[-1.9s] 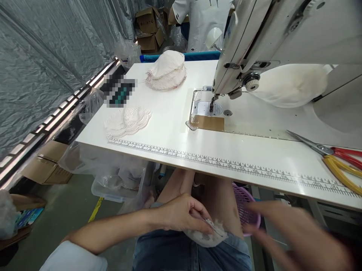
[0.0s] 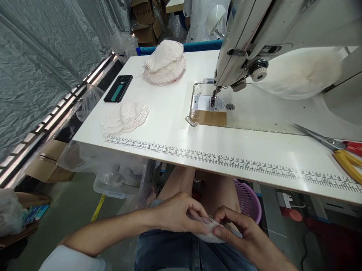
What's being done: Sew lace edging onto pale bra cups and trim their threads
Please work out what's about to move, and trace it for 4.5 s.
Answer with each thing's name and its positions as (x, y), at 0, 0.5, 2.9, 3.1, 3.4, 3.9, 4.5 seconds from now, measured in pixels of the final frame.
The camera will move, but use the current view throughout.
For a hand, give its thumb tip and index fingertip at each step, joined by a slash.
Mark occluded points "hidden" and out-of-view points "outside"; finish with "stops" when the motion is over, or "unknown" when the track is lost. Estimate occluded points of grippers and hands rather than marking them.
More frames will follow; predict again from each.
pale lace bra cup: (212, 230) (210, 231) (129, 115) stops
pale lace bra cup: hidden hidden (237, 219) (229, 223) (228, 220) (224, 220) (214, 220)
left hand: (213, 235)/(212, 226) (212, 235)/(211, 225) (253, 230)/(233, 198) (251, 232)/(229, 210) (239, 216)/(223, 208) (231, 217)/(225, 213) (228, 223)/(224, 222)
right hand: (211, 225)/(215, 230) (212, 229)/(215, 233) (250, 212)/(239, 204) (236, 218)/(233, 217) (239, 218)/(235, 217) (239, 224)/(235, 219) (230, 223)/(229, 215)

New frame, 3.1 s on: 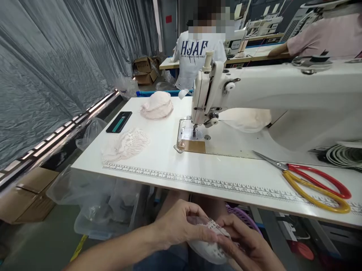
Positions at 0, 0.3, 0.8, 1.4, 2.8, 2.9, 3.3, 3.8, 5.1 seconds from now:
pale lace bra cup: (209, 241) (212, 242) (209, 243) (201, 245) (198, 248) (202, 243) (199, 246) (203, 248) (209, 261)
left hand: (223, 243)/(211, 230) (217, 233)/(208, 231) (214, 238)/(210, 236) (214, 247)/(211, 248) (218, 254)/(205, 250) (219, 252)/(205, 247) (224, 253)/(209, 250) (221, 254)/(210, 256) (214, 263)/(207, 259)
right hand: (214, 235)/(214, 237) (220, 237)/(218, 240) (222, 245)/(219, 241) (214, 245)/(212, 235) (270, 261)/(253, 251) (254, 262)/(243, 258) (215, 244)/(210, 245) (240, 262)/(231, 246) (207, 252)/(216, 265)

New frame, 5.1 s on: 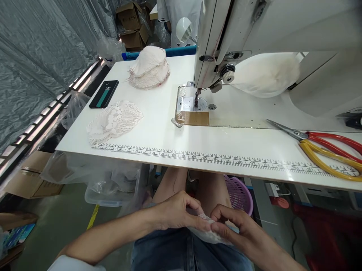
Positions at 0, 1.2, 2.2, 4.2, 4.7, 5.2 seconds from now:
pale lace bra cup: (210, 230) (192, 200) (182, 134) (187, 123) (188, 124) (186, 120)
left hand: (216, 233)/(208, 228) (199, 189)/(193, 190) (195, 113)/(192, 108) (193, 104)/(196, 107) (196, 109)/(200, 112) unknown
right hand: (208, 223)/(217, 232) (197, 185)/(210, 202) (212, 111)/(199, 114) (212, 116)/(199, 110) (211, 113)/(199, 109) (217, 111)/(202, 108)

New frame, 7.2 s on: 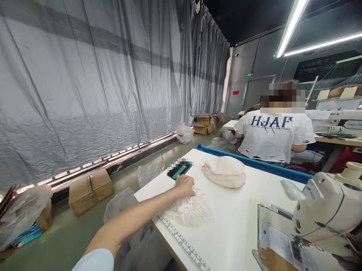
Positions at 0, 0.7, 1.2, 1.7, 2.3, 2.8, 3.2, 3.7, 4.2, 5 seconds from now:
pale lace bra cup: (189, 203) outside hidden hidden hidden hidden hidden hidden hidden outside
left hand: (197, 189)/(194, 185) outside unknown

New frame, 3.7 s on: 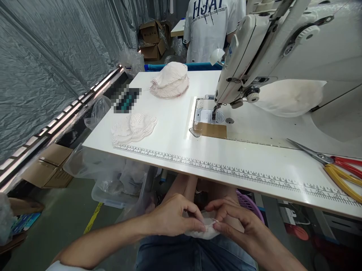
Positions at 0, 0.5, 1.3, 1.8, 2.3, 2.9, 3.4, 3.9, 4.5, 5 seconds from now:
pale lace bra cup: (207, 227) (207, 223) (192, 209) (164, 82) (178, 83) (170, 80) stops
pale lace piece: hidden hidden hidden hidden hidden (137, 125) (106, 115) (90, 120) (92, 126) (86, 124)
pale lace piece: hidden hidden hidden hidden hidden hidden (137, 126) (131, 127) (127, 126) (120, 119)
left hand: (208, 228)/(205, 228) (206, 238)/(202, 224) (174, 215)/(182, 208) (149, 78)/(149, 72) (170, 78)/(169, 73) (141, 123)/(141, 122) (100, 97)/(104, 100) (79, 106)/(78, 105) (83, 114)/(83, 111) (73, 112)/(74, 109)

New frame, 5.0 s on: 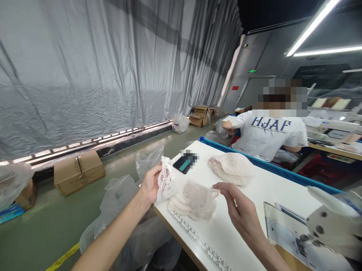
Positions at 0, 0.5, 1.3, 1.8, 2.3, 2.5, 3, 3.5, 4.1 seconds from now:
pale lace piece: (167, 181) (216, 201) outside outside outside outside (267, 261) stops
pale lace piece: (201, 197) hidden outside outside outside stops
left hand: (165, 167)/(166, 165) (251, 217)/(249, 215) outside outside outside outside outside unknown

